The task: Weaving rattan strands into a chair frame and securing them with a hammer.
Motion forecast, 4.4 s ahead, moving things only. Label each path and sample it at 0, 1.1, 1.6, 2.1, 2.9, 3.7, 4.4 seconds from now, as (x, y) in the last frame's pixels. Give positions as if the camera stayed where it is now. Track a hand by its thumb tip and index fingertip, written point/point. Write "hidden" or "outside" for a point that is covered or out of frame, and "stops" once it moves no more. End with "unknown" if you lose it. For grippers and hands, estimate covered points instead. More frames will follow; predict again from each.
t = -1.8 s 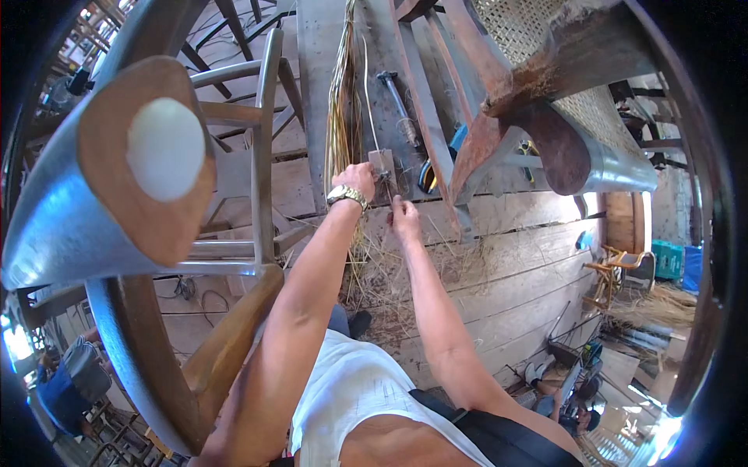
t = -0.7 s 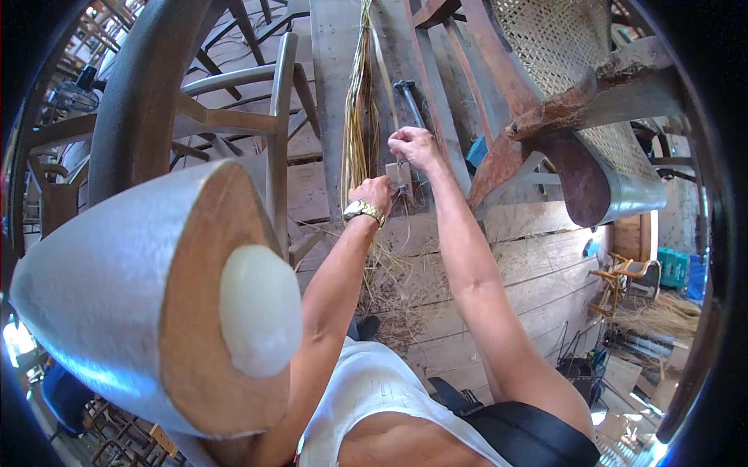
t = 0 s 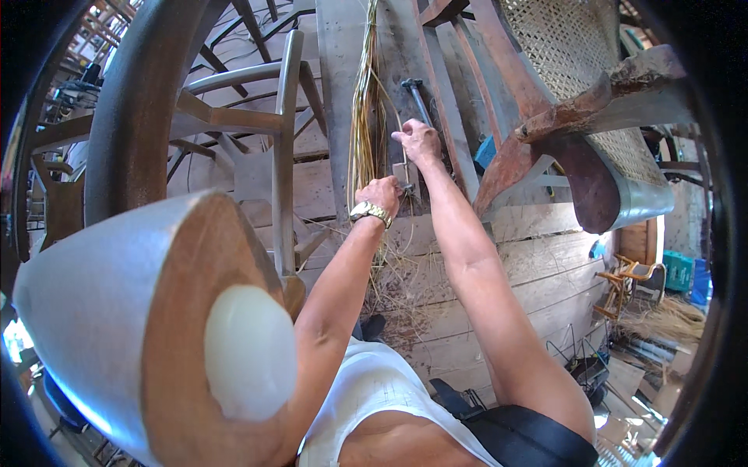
thin rattan strand: (399, 123) (398, 151) (410, 211) (420, 240) (423, 269) (488, 378) (469, 345)
left hand: (397, 189)/(395, 188) (392, 187)/(391, 182) (392, 187)/(392, 184) (395, 186)/(392, 182) (421, 289)/(418, 291) (423, 310)/(419, 298) (440, 325)/(436, 318)
right hand: (395, 136)/(404, 130) (410, 229)/(408, 234) (419, 271)/(418, 278) (428, 290)/(430, 291) (417, 301)/(410, 304) (496, 399)/(495, 396) (531, 420)/(531, 420)

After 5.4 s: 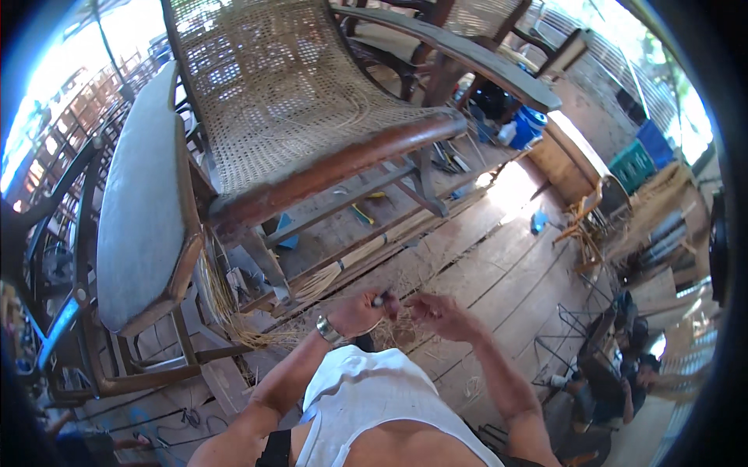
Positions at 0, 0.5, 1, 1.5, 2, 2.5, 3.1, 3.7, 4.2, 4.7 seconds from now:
small knife: (379, 301) (280, 284) (324, 413) (320, 412) (277, 382) (260, 355) (240, 319) (285, 353) (284, 362) (290, 390)
thin rattan strand: (406, 304) (355, 147) (353, 105) (321, 128) hidden hidden hidden hidden hidden hidden
thin rattan strand: hidden hidden hidden hidden hidden hidden (227, 289) (266, 315) (279, 330) (300, 355)
left hand: (395, 307)/(397, 307) (302, 274)/(299, 268) (333, 404)/(335, 407) (332, 408)/(336, 414) (289, 377)/(292, 383) (242, 309)/(239, 309) (251, 314)/(252, 315) (298, 353)/(301, 355) (299, 361)/(303, 361) (307, 392)/(312, 393)
right hand: (414, 314)/(410, 304) (371, 72)/(371, 76) outside (344, 122)/(344, 123) (404, 241)/(403, 239) (495, 390)/(498, 393) (386, 412)/(390, 407) (347, 396)/(349, 393) (352, 415)/(356, 411) (328, 392)/(326, 393)

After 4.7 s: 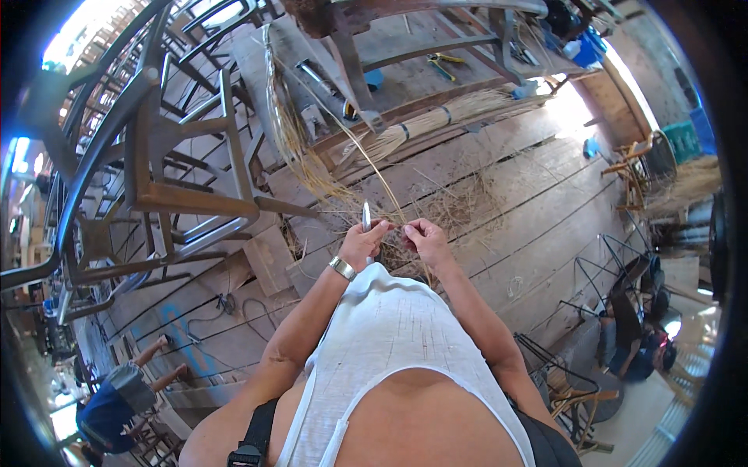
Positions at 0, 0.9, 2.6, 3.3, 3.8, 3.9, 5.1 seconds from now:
small knife: (367, 222) hidden hidden (339, 239) (305, 245) (305, 241) (401, 232)
thin rattan strand: (383, 181) hidden (422, 261) (411, 261) (432, 272) (431, 270) (436, 243)
left hand: (387, 223)/(390, 227) (248, 298)/(248, 301) (291, 260)/(280, 261) (349, 252)/(337, 251) (334, 266)/(319, 263) (320, 261)/(307, 257) (407, 242)/(404, 242)
right hand: (407, 228)/(404, 230) (602, 288)/(599, 290) (560, 267)/(565, 267) (478, 268)/(481, 272) (533, 281)/(535, 284) (544, 285)/(546, 286) (465, 259)/(468, 250)

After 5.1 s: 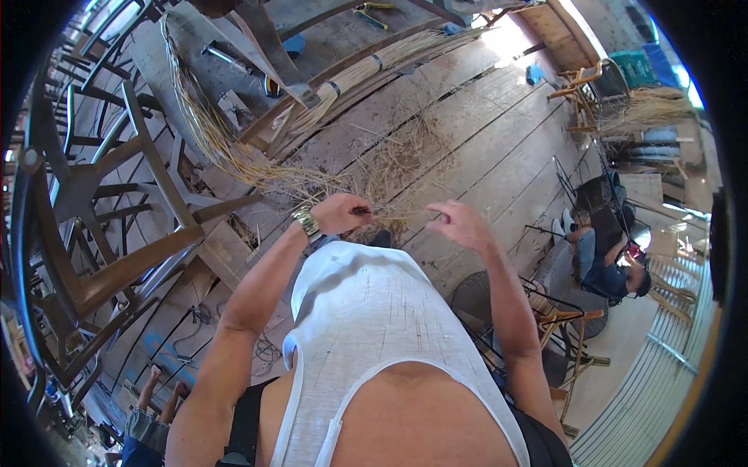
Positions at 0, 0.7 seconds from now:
small knife: (360, 211) (272, 199)
left hand: (370, 221)/(365, 220) (283, 210)/(277, 213)
right hand: (435, 226)/(436, 214) (590, 192)/(583, 192)

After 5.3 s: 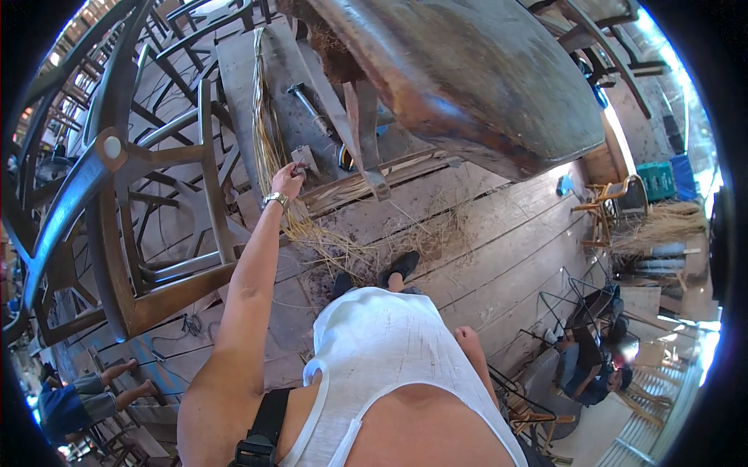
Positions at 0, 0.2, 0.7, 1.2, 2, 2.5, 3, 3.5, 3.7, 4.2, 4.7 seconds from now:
metal hammer with wrapped handle: (313, 112) (313, 112) (313, 112) (313, 112) (313, 112) (313, 112) (313, 112) (316, 111) (311, 112) (319, 174) (333, 187)
small knife: (296, 170) (299, 171) (299, 182) (304, 171) (303, 176) (307, 181) (305, 183) (308, 184) (306, 181) stops
left hand: (302, 174)/(302, 167) (304, 175)/(304, 167) (306, 189)/(305, 175) (304, 177)/(306, 165) (305, 182)/(307, 168) (311, 184)/(315, 171) stops
right hand: (456, 329)/(457, 331) (456, 324)/(456, 326) (455, 332)/(455, 332) (442, 328)/(443, 325) (437, 294)/(440, 292) (384, 287)/(387, 285) (306, 157)/(309, 143) (315, 126)/(322, 110) (308, 125)/(319, 113) (323, 183)/(328, 182) (341, 195)/(346, 190)

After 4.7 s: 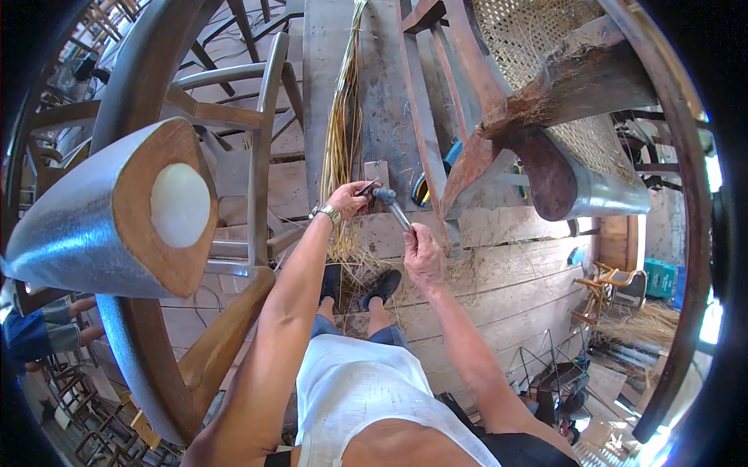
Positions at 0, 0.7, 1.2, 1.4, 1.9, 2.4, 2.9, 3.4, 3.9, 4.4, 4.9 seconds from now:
metal hammer with wrapped handle: (402, 219) (398, 221) (399, 220) (409, 231) (400, 217) (411, 222) (415, 233) (408, 237) (397, 222) (411, 229) (403, 163)
right hand: (409, 234)/(414, 229) (405, 233)/(411, 225) (406, 232)/(413, 223) (413, 243)/(418, 232) (408, 234)/(410, 218) (414, 235)/(418, 221) (416, 249)/(423, 236) (411, 255)/(417, 241) (404, 236)/(405, 220) (417, 244)/(421, 230) (408, 183)/(411, 166)

